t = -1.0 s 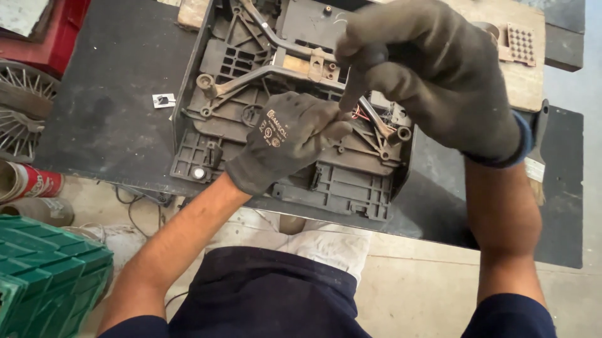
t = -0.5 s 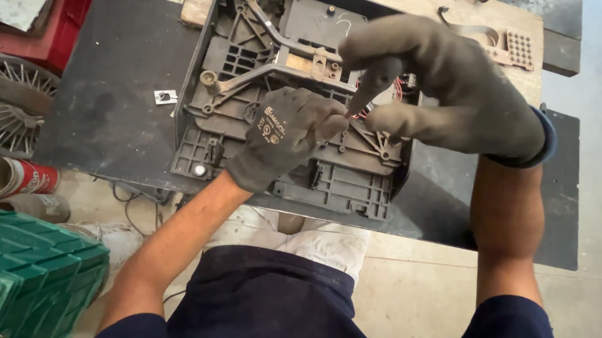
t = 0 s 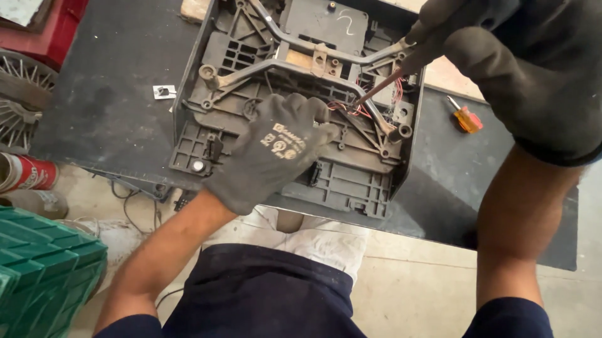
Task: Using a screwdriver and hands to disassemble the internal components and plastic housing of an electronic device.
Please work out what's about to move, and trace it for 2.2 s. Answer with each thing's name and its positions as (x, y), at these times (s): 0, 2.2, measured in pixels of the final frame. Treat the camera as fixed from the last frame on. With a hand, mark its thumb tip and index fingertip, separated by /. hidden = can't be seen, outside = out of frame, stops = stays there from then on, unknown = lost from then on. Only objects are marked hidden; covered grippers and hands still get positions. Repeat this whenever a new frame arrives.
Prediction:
left hand: (320, 133)/(321, 126) (315, 139)/(308, 130)

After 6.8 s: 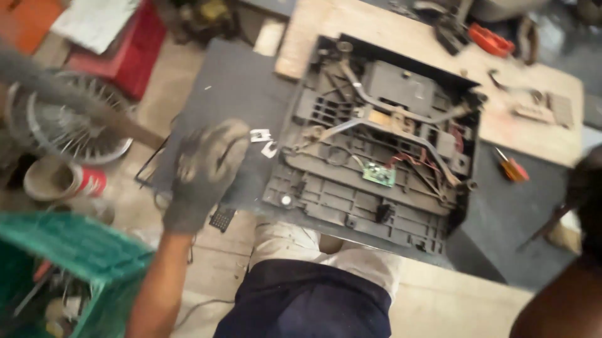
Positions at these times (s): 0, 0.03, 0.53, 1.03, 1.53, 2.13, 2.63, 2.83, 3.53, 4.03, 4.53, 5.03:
black plastic device housing with metal frame: (376, 146) (376, 146) (380, 154) (388, 158) (384, 158) (381, 159) (375, 158) stops
long screwdriver with dark handle: (560, 232) (560, 232) hidden hidden hidden hidden (531, 249) (542, 247) (522, 225) (524, 225) stops
left hand: (250, 145)/(249, 129) (249, 151)/(250, 137) (280, 167)/(276, 149) (302, 161)/(296, 137) (324, 143)/(330, 147) (325, 144)/(321, 162) (314, 151)/(322, 137) (404, 190)/(398, 192) (442, 147)/(503, 157) (433, 144)/(428, 150) (448, 158)/(481, 151) (444, 138)/(498, 158)

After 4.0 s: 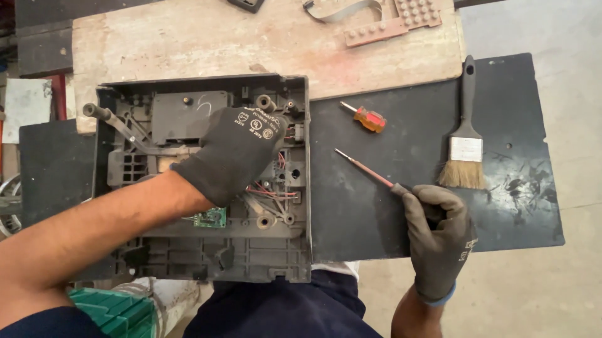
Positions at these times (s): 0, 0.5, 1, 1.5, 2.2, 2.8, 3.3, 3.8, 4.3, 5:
black plastic device housing with metal frame: (202, 178) (202, 178) (202, 178) (196, 185) (199, 188) (198, 191) (197, 190) (184, 185) (199, 186) (208, 193)
long screwdriver with dark handle: (399, 190) (401, 191) (399, 191) (393, 193) (371, 182) (371, 182) (371, 182) (370, 187) hidden hidden
left hand: (271, 131)/(267, 141) (290, 142)/(306, 125) (233, 141)/(298, 141) (279, 230)/(285, 218) (276, 230)/(278, 216) (279, 233)/(285, 218) (266, 232)/(274, 216) (230, 256)/(238, 248) (212, 259)/(224, 257) (243, 243)/(247, 237)
right hand: (407, 194)/(422, 200) (407, 195)/(421, 198) (408, 194)/(420, 197) (396, 196)/(402, 198) (301, 162)/(327, 130) (291, 149)/(298, 147) (291, 150)/(298, 142) (358, 194)/(354, 189) (261, 195)/(259, 150) (281, 182)/(271, 178)

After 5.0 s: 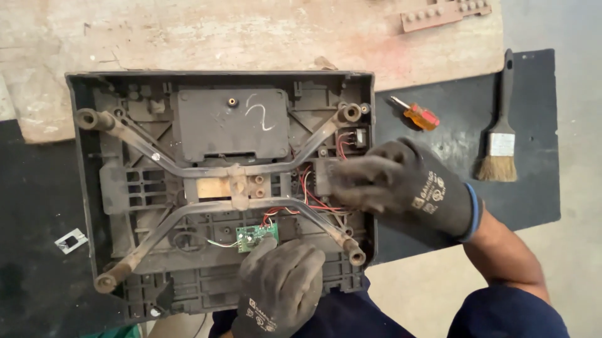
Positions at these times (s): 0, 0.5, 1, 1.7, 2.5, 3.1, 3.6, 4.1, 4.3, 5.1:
black plastic device housing with metal frame: (230, 199) (230, 195) (230, 192) (229, 201) (228, 202) (230, 201) (230, 201) (231, 205) (232, 206) (238, 214)
long screwdriver with dark handle: hidden (435, 178) (457, 184) (485, 192) (375, 216) (374, 214) (369, 229) (384, 233) (380, 229) (375, 276)
right hand: (346, 189)/(334, 186) (344, 188)/(313, 199) (353, 197)/(349, 147) (514, 208)/(544, 201) (398, 212)/(418, 199) (395, 222)/(408, 204) (368, 247)/(372, 235) (384, 244)/(402, 223) (399, 239)/(390, 250) (407, 287)/(377, 256)

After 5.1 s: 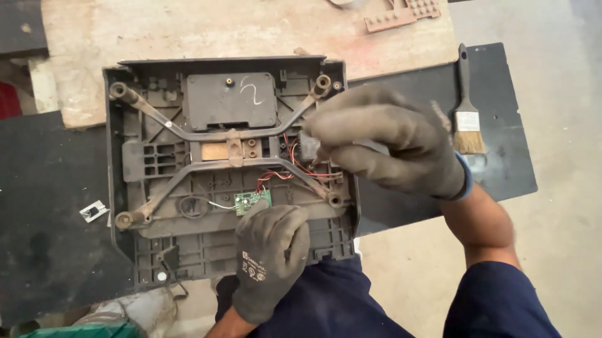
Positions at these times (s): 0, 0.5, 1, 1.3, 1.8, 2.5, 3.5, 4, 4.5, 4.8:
long screwdriver with dark handle: (322, 153) (327, 116) (332, 86) (326, 81) (323, 81) (310, 70) (293, 83) (313, 104) (338, 132) (341, 99)
left hand: (302, 223)/(306, 214) (303, 221)/(307, 212) (290, 205)/(302, 202) (293, 202)/(302, 206) (285, 207)/(303, 211) (284, 201)/(300, 205) (296, 210)/(298, 203) (301, 224)/(305, 219) (325, 168)/(322, 113) (339, 106)/(333, 106)
right hand: (346, 159)/(320, 135) (326, 169)/(315, 140) (367, 89)/(378, 34) (349, 87)/(357, 52) (340, 90)/(346, 53) (343, 61)/(339, 44) (330, 21)/(359, 80) (294, 58)/(319, 50) (345, 119)/(314, 130) (351, 115)/(311, 89)

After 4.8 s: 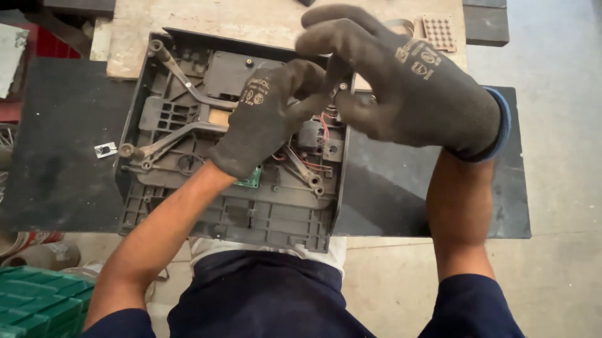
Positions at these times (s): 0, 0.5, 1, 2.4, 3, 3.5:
long screwdriver with dark handle: (331, 80) (323, 83) (323, 73) (328, 84) (394, 75) hidden
left hand: (331, 90)/(329, 93) (344, 117)/(300, 63) (323, 96)/(318, 90) (343, 99)/(326, 86) (307, 125)/(326, 113) (278, 139)/(317, 140)
right hand: (334, 91)/(298, 51) (313, 62)/(313, 63) (324, 69)/(317, 59) (312, 70)/(324, 36) (399, 46)/(410, 39) (310, 121)/(320, 107)

